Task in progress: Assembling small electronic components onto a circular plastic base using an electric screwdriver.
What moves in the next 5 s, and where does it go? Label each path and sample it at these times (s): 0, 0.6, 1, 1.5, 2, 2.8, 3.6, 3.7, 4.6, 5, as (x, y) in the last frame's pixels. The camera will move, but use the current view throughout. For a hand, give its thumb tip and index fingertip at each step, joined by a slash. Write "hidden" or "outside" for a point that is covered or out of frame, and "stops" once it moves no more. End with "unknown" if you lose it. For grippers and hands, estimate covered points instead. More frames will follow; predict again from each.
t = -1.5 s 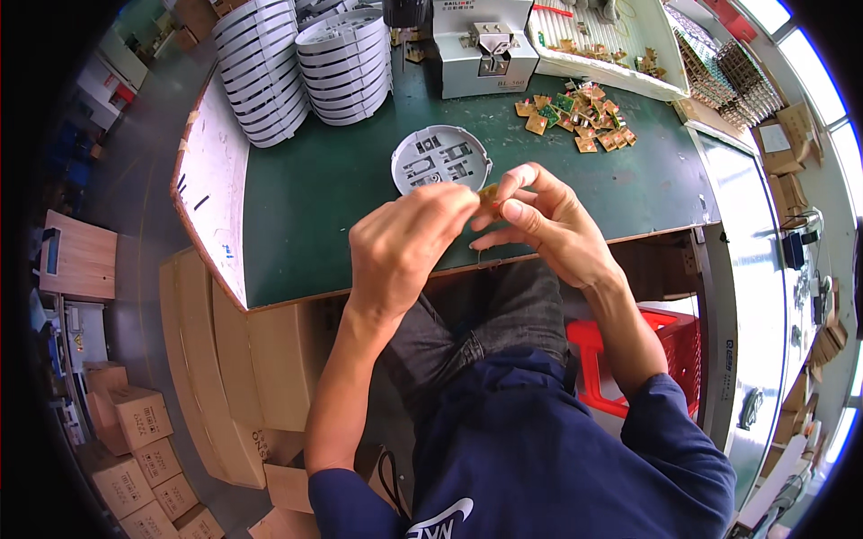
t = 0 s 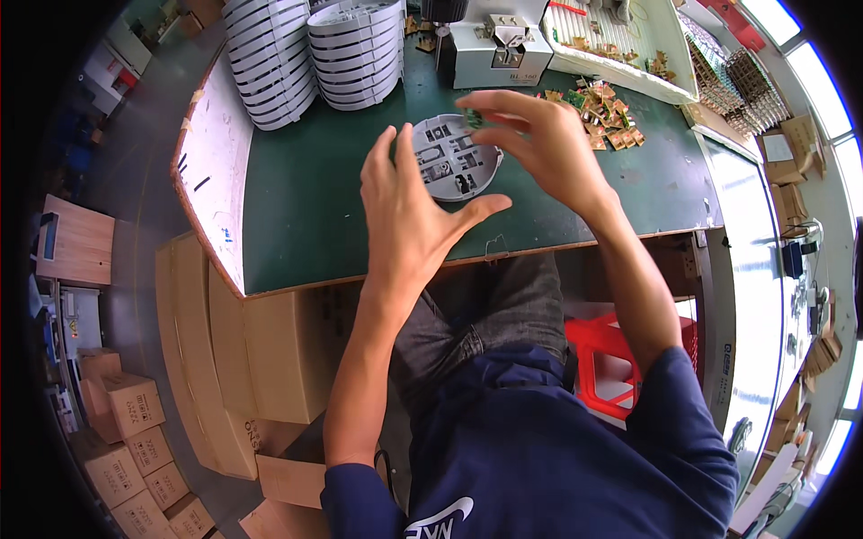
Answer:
round gray plastic base: (453, 158) (456, 161) (455, 160) (467, 160) (469, 157) (463, 158) (462, 157) (468, 157) (750, 257) (761, 332)
small green and tan circuit board: (473, 119) (444, 128) (441, 132) (450, 135) (450, 135) (450, 135) (450, 135) (450, 135) hidden hidden
black electric screwdriver: (444, 9) (458, 3) outside outside outside (477, 39) (455, 19) outside outside outside
left hand: (488, 192)/(408, 129) (490, 190)/(425, 130) (487, 190)/(431, 134) (485, 198)/(434, 137) (483, 199)/(436, 138) (486, 200)/(435, 137) (479, 196)/(433, 135) (484, 198)/(432, 132) (389, 27)/(347, 19) (372, 35)/outside
right hand: (483, 136)/(468, 103) (456, 139)/(435, 114) (467, 145)/(451, 120) outside outside outside/(449, 9) (398, 14)/(402, 2) (395, 14)/outside (741, 265)/(754, 242) (619, 140)/(626, 120)

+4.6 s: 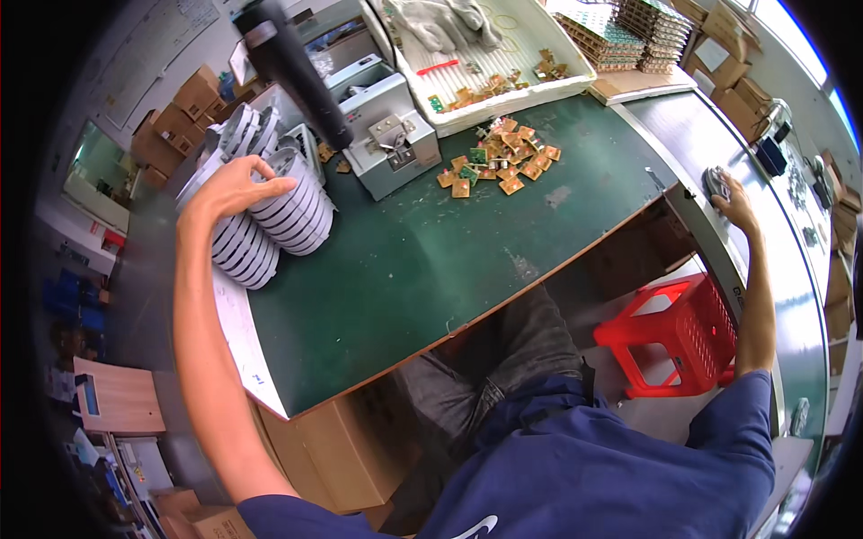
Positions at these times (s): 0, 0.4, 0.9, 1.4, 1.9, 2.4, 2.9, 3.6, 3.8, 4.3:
round gray plastic base: (716, 185) (724, 304) stops
round gray plastic base: (276, 175) (269, 185) (302, 299) (340, 304) (342, 307) outside hidden hidden hidden hidden
round gray plastic base: hidden hidden (272, 201) (272, 201) (272, 201) (272, 201) (272, 201) (268, 183) (205, 212) (303, 295)
small green and tan circuit board: hidden hidden (523, 169) (467, 198) (457, 214) (482, 199) (478, 205) (472, 214) (480, 214) (472, 210)
left hand: (295, 185)/(267, 184) (288, 197)/(272, 156) (335, 311)/(280, 275) (273, 324)/(338, 262) (273, 328)/(341, 260) outside/(318, 536) (258, 529)/(241, 503) (301, 194)/(260, 180) (231, 232)/(200, 219) (243, 311)/(294, 263)
right hand: (716, 195)/(717, 165) (536, 161)/(534, 138) (527, 167)/(517, 154) (477, 189)/(450, 187) (457, 229)/(445, 202) (485, 208)/(470, 184) (475, 221)/(470, 218) (473, 227)/(454, 197) (483, 223)/(461, 204) (474, 226)/(463, 191)

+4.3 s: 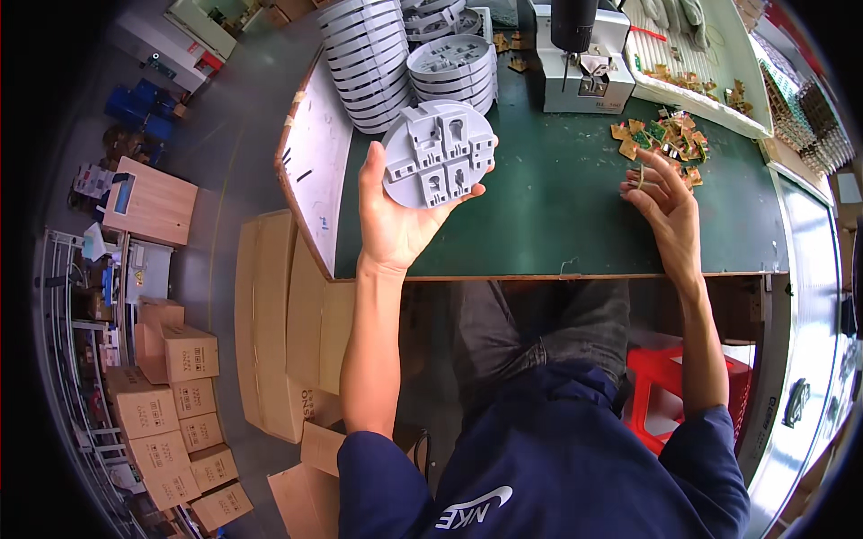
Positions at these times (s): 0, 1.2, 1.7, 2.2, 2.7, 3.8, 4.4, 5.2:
black electric screwdriver: (573, 24) (573, 24) (573, 24) (573, 24) (573, 24) (573, 24) (616, 24) (572, 76)
round gray plastic base: (438, 154) (554, 185) stops
small green and tan circuit board: (639, 177) (618, 200) (607, 210) (603, 217) (583, 152) (550, 159) stops
left hand: (364, 136)/(446, 119) (588, 219)/(579, 202) (584, 220)/(573, 206) (570, 220)/(569, 207) (589, 231)/(512, 145) (580, 231)/(530, 164) (575, 232)/(530, 165) unknown
right hand: (633, 191)/(637, 153) (598, 218)/(599, 180) (588, 226)/(592, 187) (589, 237)/(584, 196) (592, 167)/(580, 131) (593, 61)/(580, 40) outside (534, 14)/outside

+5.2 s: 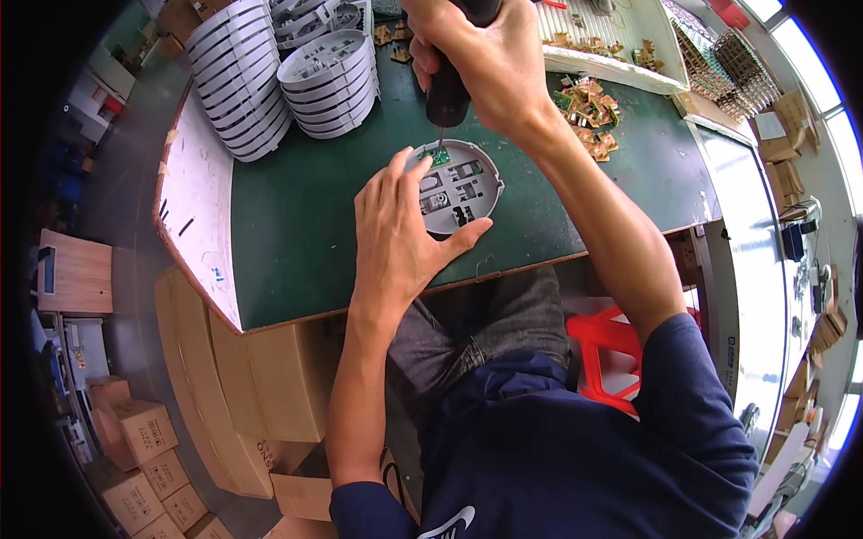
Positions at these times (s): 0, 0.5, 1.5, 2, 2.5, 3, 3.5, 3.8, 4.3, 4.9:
black electric screwdriver: (456, 54) (445, 66) outside stops
round gray plastic base: (453, 187) (454, 187) (449, 180) (754, 196) (753, 268) stops
round gray plastic base: (322, 59) (322, 59) (322, 59) (321, 59) (319, 41) (334, 202) (347, 204) (279, 256) outside hidden
small green and tan circuit board: hidden hidden hidden hidden hidden (622, 143) (566, 147) (559, 151) (549, 157) (536, 164)
right hand: outside (389, 3)/(397, 20) (432, 70)/(444, 31) (748, 207)/(756, 185) (608, 164)/(610, 134) (613, 147)/(620, 127) (563, 153)/(547, 126) (550, 146)/(524, 123) (561, 149)/(535, 126) (539, 177)/(526, 147)

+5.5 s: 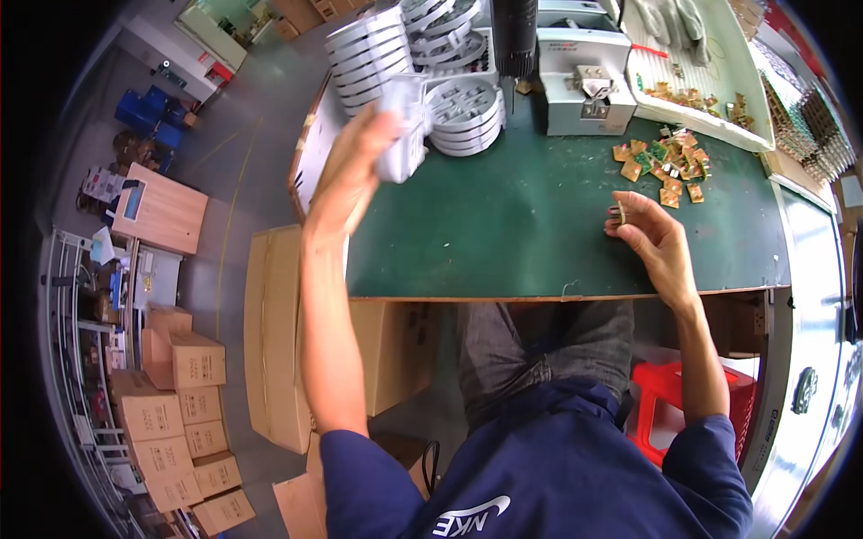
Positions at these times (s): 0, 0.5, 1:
round gray plastic base: (402, 128) (442, 195) (539, 205)
left hand: (389, 117)/(414, 91) (370, 179)/(450, 159) (573, 236)/(543, 181)

